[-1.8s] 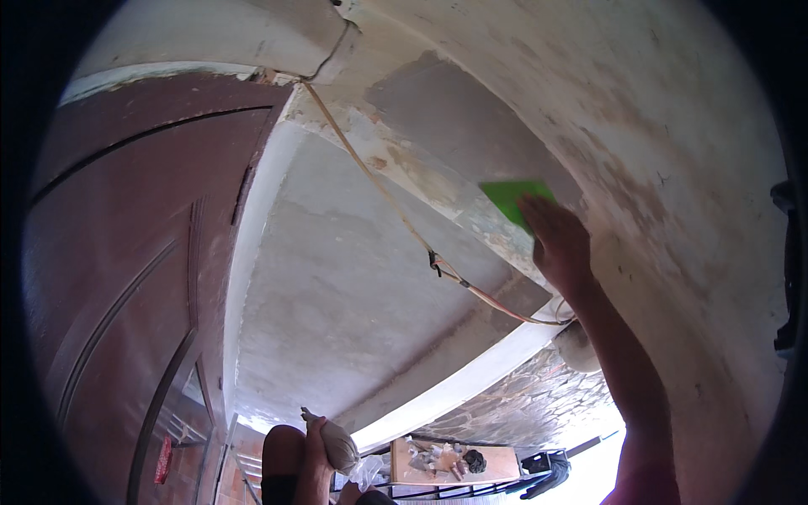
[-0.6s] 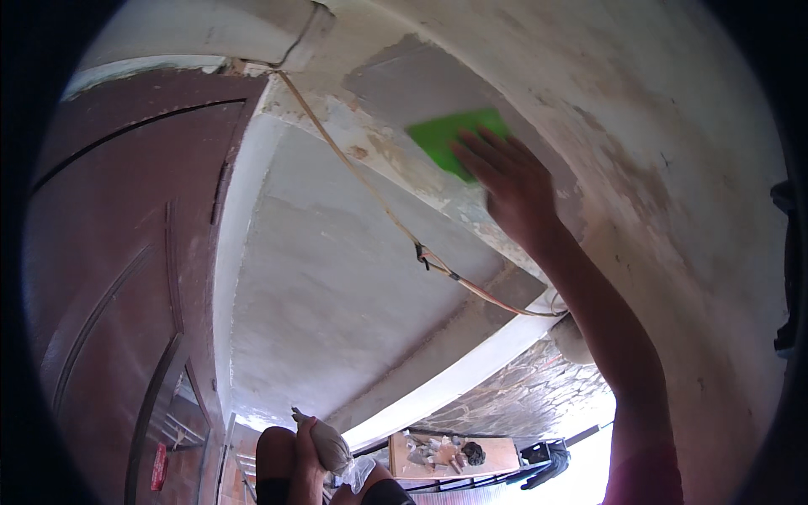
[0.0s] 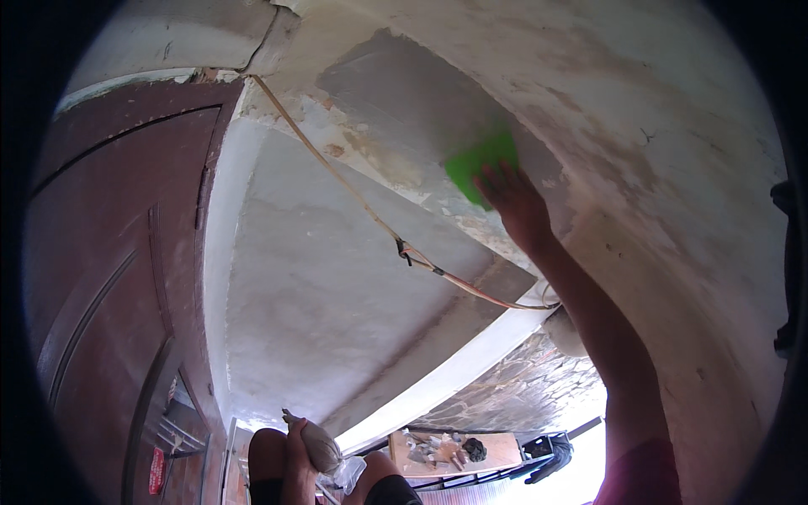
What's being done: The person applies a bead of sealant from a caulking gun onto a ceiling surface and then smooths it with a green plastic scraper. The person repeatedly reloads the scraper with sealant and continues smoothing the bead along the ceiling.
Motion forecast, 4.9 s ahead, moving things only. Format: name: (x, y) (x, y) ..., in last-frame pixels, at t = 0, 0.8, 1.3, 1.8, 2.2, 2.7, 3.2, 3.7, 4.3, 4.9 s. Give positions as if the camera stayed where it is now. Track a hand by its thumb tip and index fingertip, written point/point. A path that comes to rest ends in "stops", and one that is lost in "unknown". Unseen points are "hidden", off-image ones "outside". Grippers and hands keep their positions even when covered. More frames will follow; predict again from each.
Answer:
green plastic scraper: (482, 168) (472, 152) (534, 243) (486, 180) (528, 274) (565, 212) (471, 208) (565, 201) (524, 217) (524, 213)
right hand: (502, 197)/(478, 176) (491, 176)/(470, 156) (547, 266)/(536, 244) (502, 202)/(480, 182) (539, 296)/(531, 270) (546, 232)/(574, 211) (450, 232)/(478, 196) (541, 224)/(567, 197) (527, 257)/(529, 222) (516, 245)/(510, 211)

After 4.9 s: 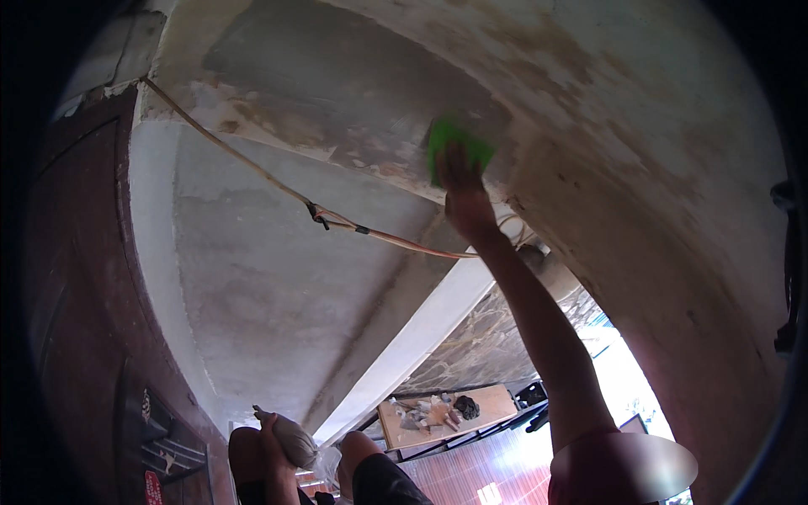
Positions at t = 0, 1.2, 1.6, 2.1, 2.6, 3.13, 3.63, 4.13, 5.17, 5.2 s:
green plastic scraper: (457, 151) (466, 164) (479, 103) (437, 193) (488, 101) (446, 213) (506, 130) (462, 207) (476, 201) (488, 193)
right hand: (454, 189)/(439, 151) (485, 190)/(470, 161) (484, 140)/(471, 100) (450, 232)/(434, 193) (494, 145)/(487, 104) (466, 240)/(457, 205) (508, 170)/(502, 135) (485, 238)/(480, 202) (488, 237)/(484, 203) (501, 230)/(497, 198)

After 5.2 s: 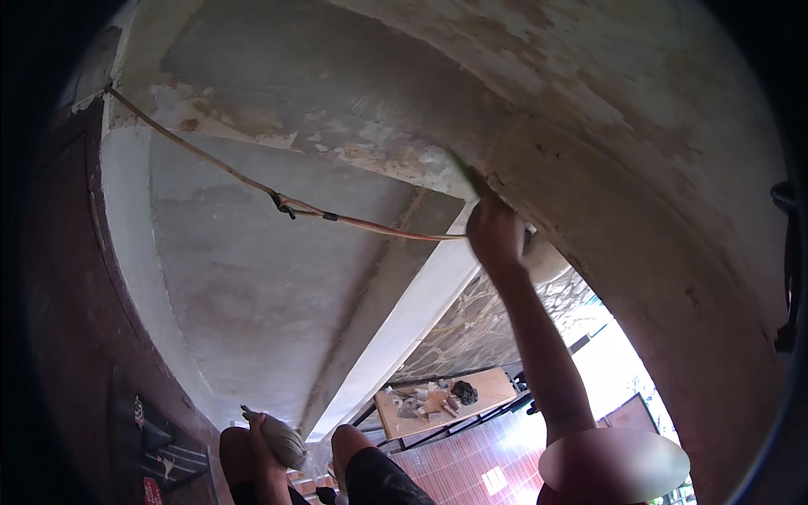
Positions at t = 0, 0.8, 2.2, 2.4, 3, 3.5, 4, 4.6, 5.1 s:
green plastic scraper: (465, 170) (445, 233) (384, 504) outside (399, 504) (402, 504) outside (379, 500) (380, 476)
plastic bag of grey putty: (283, 442) (284, 443) outside outside outside outside outside outside outside
left hand: (257, 414)/(266, 418) (262, 415)/(269, 417) outside outside outside outside outside outside outside
right hand: (482, 209)/(475, 175) (447, 256)/(449, 219) (409, 488)/(381, 476) (411, 491)/(384, 478) (426, 498)/(401, 482) (431, 497)/(405, 481) (417, 491)/(385, 474) (408, 478)/(370, 461) (404, 465)/(371, 449)

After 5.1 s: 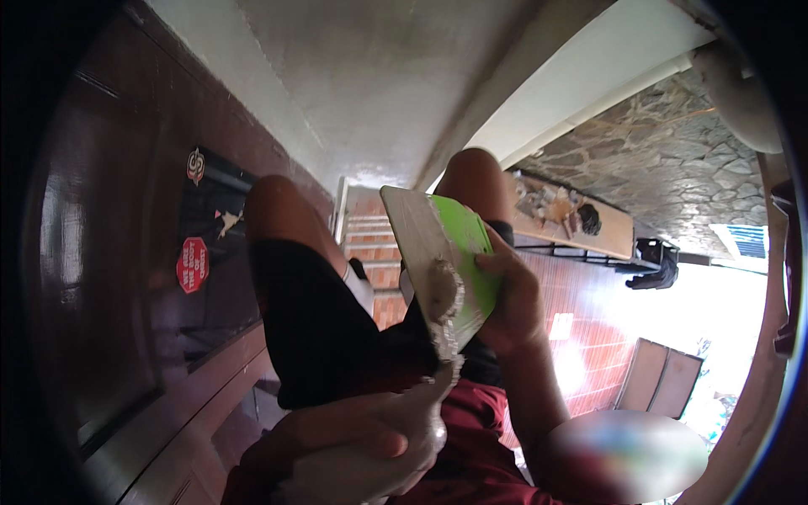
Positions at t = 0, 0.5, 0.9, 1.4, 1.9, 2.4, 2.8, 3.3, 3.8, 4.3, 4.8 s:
green plastic scraper: (442, 263) (494, 177) (475, 124) (529, 50) hidden hidden hidden hidden hidden hidden hidden
plastic bag of grey putty: (385, 444) (321, 249) (378, 239) (366, 241) (358, 236) (354, 237) (355, 236) (353, 236) (359, 234) (354, 237) (362, 241)
left hand: (395, 430)/(409, 477) (315, 208)/(345, 232) (361, 205)/(373, 221) (353, 206)/(365, 210) (343, 195)/(347, 211) (334, 196)/(348, 206) (337, 194)/(350, 203) (333, 196)/(347, 205) (339, 197)/(351, 203) (334, 201)/(345, 208) (346, 203)/(358, 211)
right hand: (484, 260)/(451, 214) (519, 200)/(503, 176) (502, 144)/(481, 128) (566, 71)/(551, 51) unknown

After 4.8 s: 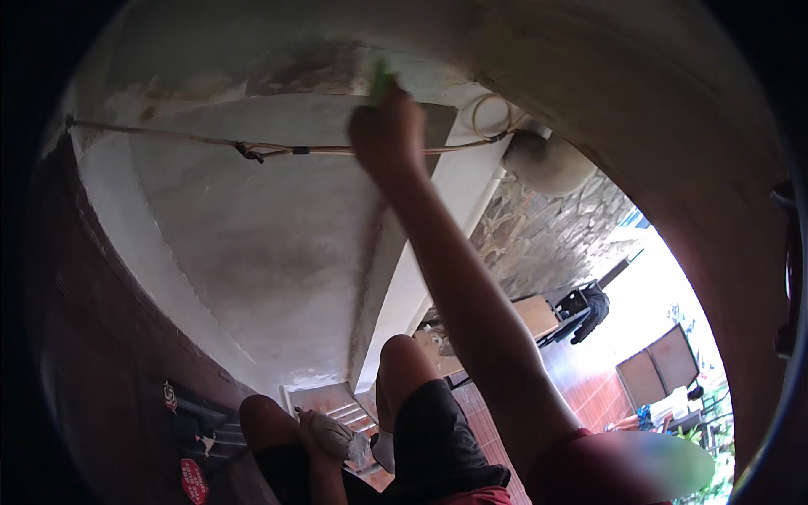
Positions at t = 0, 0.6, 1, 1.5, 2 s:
green plastic scraper: (380, 83) (325, 73) (464, 83) (364, 92) (451, 93)
right hand: (368, 117)/(401, 80) (299, 123)/(335, 82) (450, 99)/(463, 76) (355, 130)/(362, 85) (416, 115)/(455, 89)

